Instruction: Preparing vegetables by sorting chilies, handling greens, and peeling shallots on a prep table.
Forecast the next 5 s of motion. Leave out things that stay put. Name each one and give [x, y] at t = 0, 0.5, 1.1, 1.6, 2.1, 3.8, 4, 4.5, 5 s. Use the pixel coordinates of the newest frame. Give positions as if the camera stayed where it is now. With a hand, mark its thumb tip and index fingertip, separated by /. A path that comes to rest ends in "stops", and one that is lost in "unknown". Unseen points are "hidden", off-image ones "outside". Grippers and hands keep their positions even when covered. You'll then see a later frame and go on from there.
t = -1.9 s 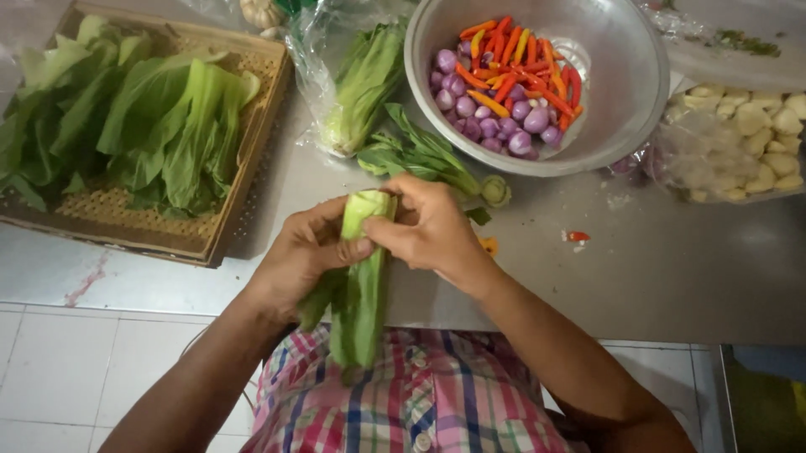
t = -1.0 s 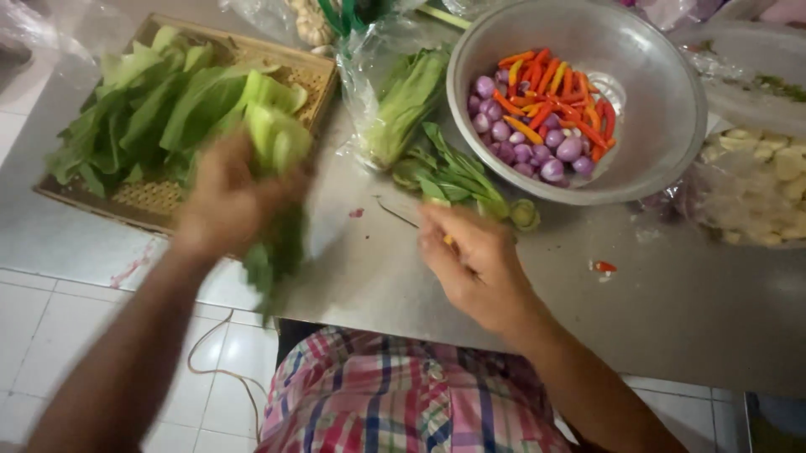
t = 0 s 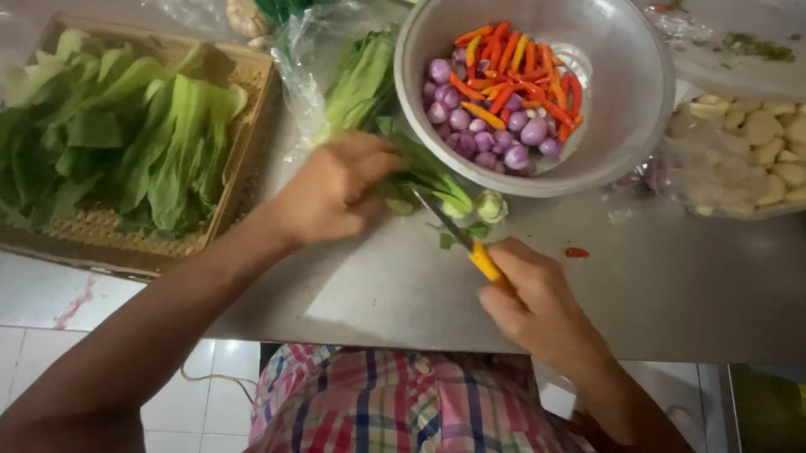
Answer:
small bok choy bunch: [413, 179] [394, 185] [320, 248] [298, 268] [296, 265] [36, 121] [53, 105] hidden hidden
large whole bok choy: [359, 86] [359, 86] [359, 86] [359, 86] [359, 86] [359, 86] [359, 86] [359, 86] [363, 107]
clear plastic vegetable sleeve: [321, 63] [321, 63] [321, 63] [321, 63] [321, 63] [321, 63] [321, 63] [332, 64] [324, 87]
yellow-handled knife: [476, 252] [522, 267] [412, 265] [380, 256] [369, 258] [379, 239] [392, 237] hidden hidden
left hand: [375, 194]/[409, 163] [389, 190]/[402, 154] [354, 248]/[337, 211] [335, 251]/[317, 222] [325, 251]/[317, 239] [80, 63]/[76, 67] [149, 55]/[70, 33] [318, 100]/[316, 111] [303, 85]/[289, 80]
right hand: [491, 285]/[503, 290] [531, 302]/[505, 280] [423, 291]/[416, 242] [408, 307]/[382, 244] [403, 320]/[368, 253] [406, 286]/[381, 232] [418, 284]/[394, 230] [383, 212]/[369, 166] [332, 158]/[333, 144]

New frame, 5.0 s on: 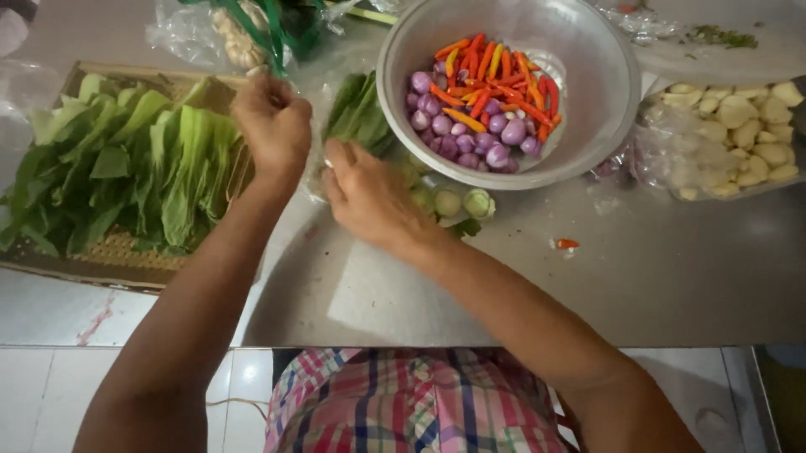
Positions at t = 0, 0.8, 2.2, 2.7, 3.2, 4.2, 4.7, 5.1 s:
large whole bok choy: [355, 123] [353, 150] [345, 92] [324, 150] [329, 267] [297, 265] [292, 269] [301, 286]
clear plastic vegetable sleeve: [315, 107] [316, 136] [318, 96] [265, 114] [264, 5] hidden hidden hidden
yellow-handled knife: hidden hidden hidden [429, 241] [429, 241] [399, 249] [409, 246] [414, 271]
left hand: [299, 108]/[286, 104] [321, 164]/[267, 144] [254, 195]/[239, 197] [265, 154]/[260, 144] outside [341, 253]/[337, 215] [371, 267]/[328, 217] [354, 260]/[333, 222]
right hand: [328, 172]/[328, 159] [351, 215]/[368, 219] [278, 162]/[304, 132] [325, 184]/[332, 179] [377, 305]/[370, 265] [414, 262]/[413, 262] [416, 270]/[418, 266] [418, 293]/[427, 294]

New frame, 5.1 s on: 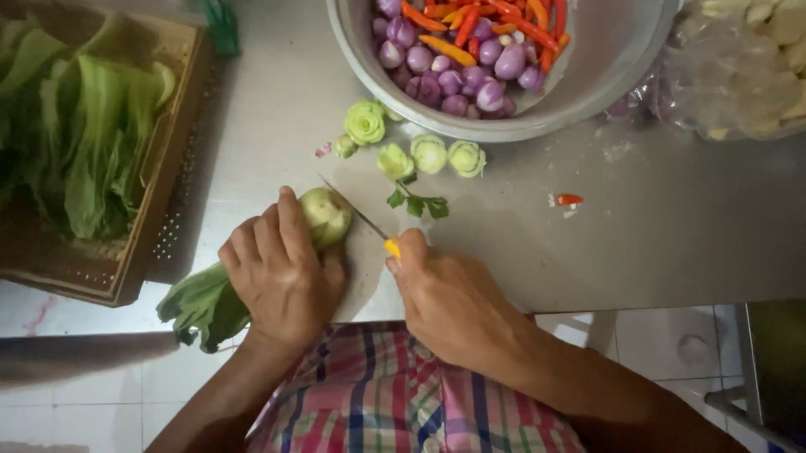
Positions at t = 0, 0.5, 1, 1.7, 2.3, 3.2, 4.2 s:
large whole bok choy: [258, 267] [260, 265] [257, 265] [255, 262] [219, 268] [18, 149] hidden
yellow-handled knife: [389, 243] [384, 250] [376, 246] [359, 228] [391, 206] [405, 201] [373, 221]
large pale bok choy stem end: hidden hidden hidden [331, 202] [362, 157] stops
left hand: [319, 233]/[285, 191] [341, 236]/[299, 196] [338, 224]/[299, 190] [331, 224]/[298, 206] [312, 246]/[273, 199] [151, 89]/[39, 0] outside
right hand: [394, 269]/[406, 268] [387, 278]/[404, 275] [388, 273]/[396, 269] [394, 261]/[385, 255] [407, 244]/[410, 226] [374, 222]/[397, 206] [372, 233]/[388, 227]

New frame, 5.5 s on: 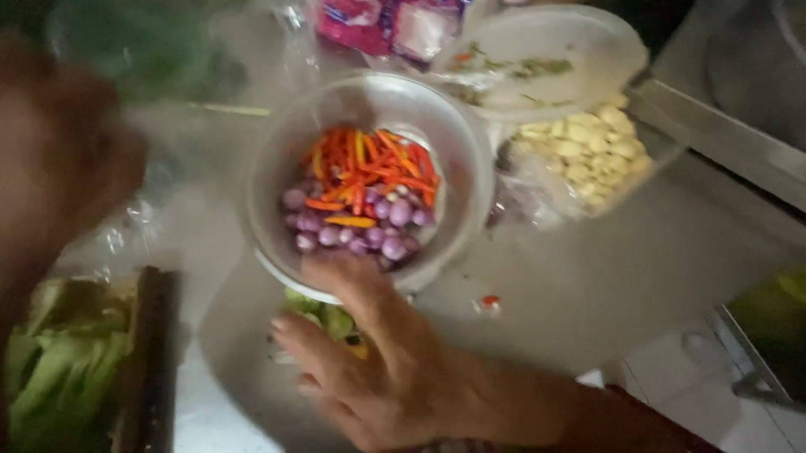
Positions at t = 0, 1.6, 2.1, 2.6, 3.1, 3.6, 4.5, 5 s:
clear plastic vegetable sleeve: [164, 63] [348, 45] [445, 94] hidden hidden hidden hidden hidden
round translucent plastic lid: [539, 63] [568, 19] [538, 24] [523, 39] [515, 43] [513, 33] stops
left hand: [140, 126]/[105, 157] [321, 68]/[332, 78] outside/[427, 28] outside/[448, 5] [375, 64]/[376, 41] outside outside unknown
right hand: [299, 382]/[293, 323] [578, 94]/[624, 81] [565, 100]/[592, 79] [557, 117]/[576, 99] [579, 125]/[560, 101] [436, 170]/[413, 129] [157, 252]/[170, 239] [118, 322]/[133, 288]

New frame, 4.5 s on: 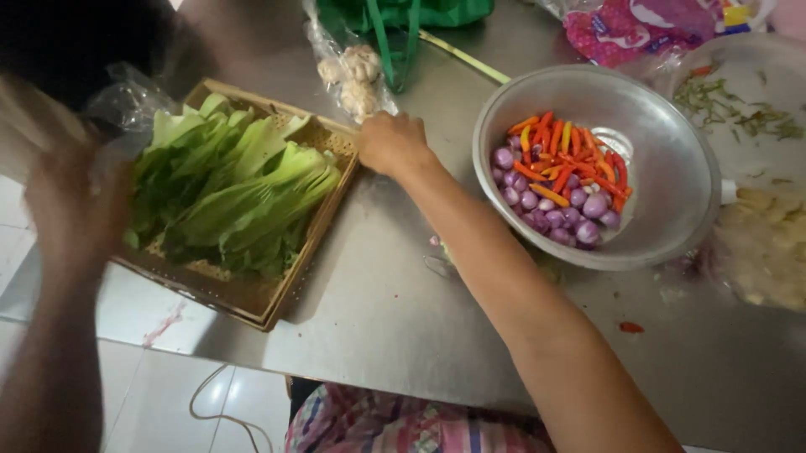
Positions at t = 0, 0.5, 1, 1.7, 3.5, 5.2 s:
yellow-handled knife: [500, 297] [500, 297] [500, 297] [500, 297] [505, 304] [759, 199]
round translucent plastic lid: [749, 107] [749, 107] [749, 107] [696, 120] [802, 132] [695, 112]
crumpled clear plastic bag: [126, 107] [243, 37] outside [677, 57] hidden hidden
clear bag of garlic bulbs: [351, 81] [379, 82] stops
right hand: [369, 138]/[372, 136] [405, 160]/[415, 144] [781, 96]/[775, 80] [802, 163]/[791, 162] [519, 329]/[513, 296] [747, 168]/[756, 186]

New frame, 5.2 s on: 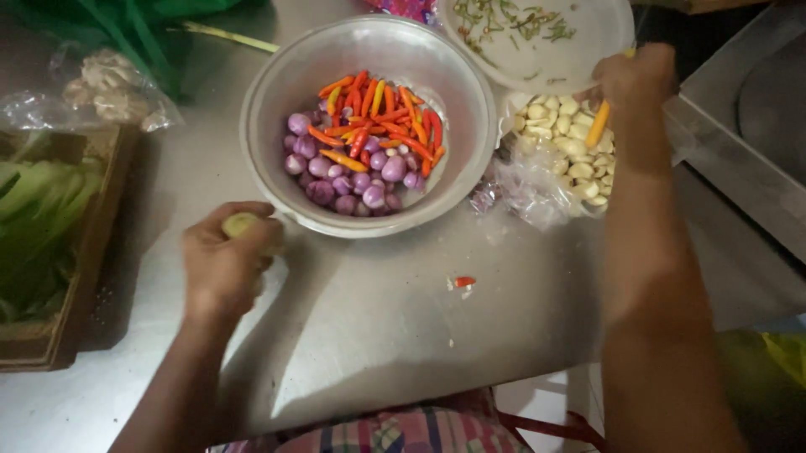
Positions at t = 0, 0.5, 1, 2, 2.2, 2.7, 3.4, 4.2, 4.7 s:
large whole bok choy: [38, 220] [38, 220] [38, 220] [38, 220] [38, 220] [38, 220] [38, 220] [22, 209] outside
yellow-handled knife: [611, 101] [706, 129] [446, 325] [448, 326] [430, 327] [477, 289] [456, 304] [432, 311] [420, 289]
round translucent plastic lid: [535, 25] [602, 43] [281, 388] [318, 342] stops
woven bamboo tray: [38, 245] [38, 245] [38, 245] [38, 245] [38, 245] [38, 245] [38, 245] outside outside
bok choy stem end: hidden [302, 192] [302, 192] [302, 192] [297, 188] [290, 383] stops
rosette-shaped bok choy stem end: [246, 228] [194, 212] outside [338, 297] stops
small green leaf sprig: hidden [239, 254] [286, 387] stops
left hand: [277, 223]/[270, 213] [234, 211]/[232, 195] [146, 421]/[130, 390] [295, 201]/[290, 186] [304, 195]/[309, 167] [265, 305]/[280, 260] [211, 260]/[214, 250] outside outside
right hand: [595, 72]/[606, 88] [698, 89]/[723, 68] [411, 333]/[412, 323] [433, 329]/[443, 318] [415, 327]/[427, 301] [483, 297]/[477, 281] [442, 293]/[440, 284] [414, 315]/[415, 286] [408, 296]/[415, 285]

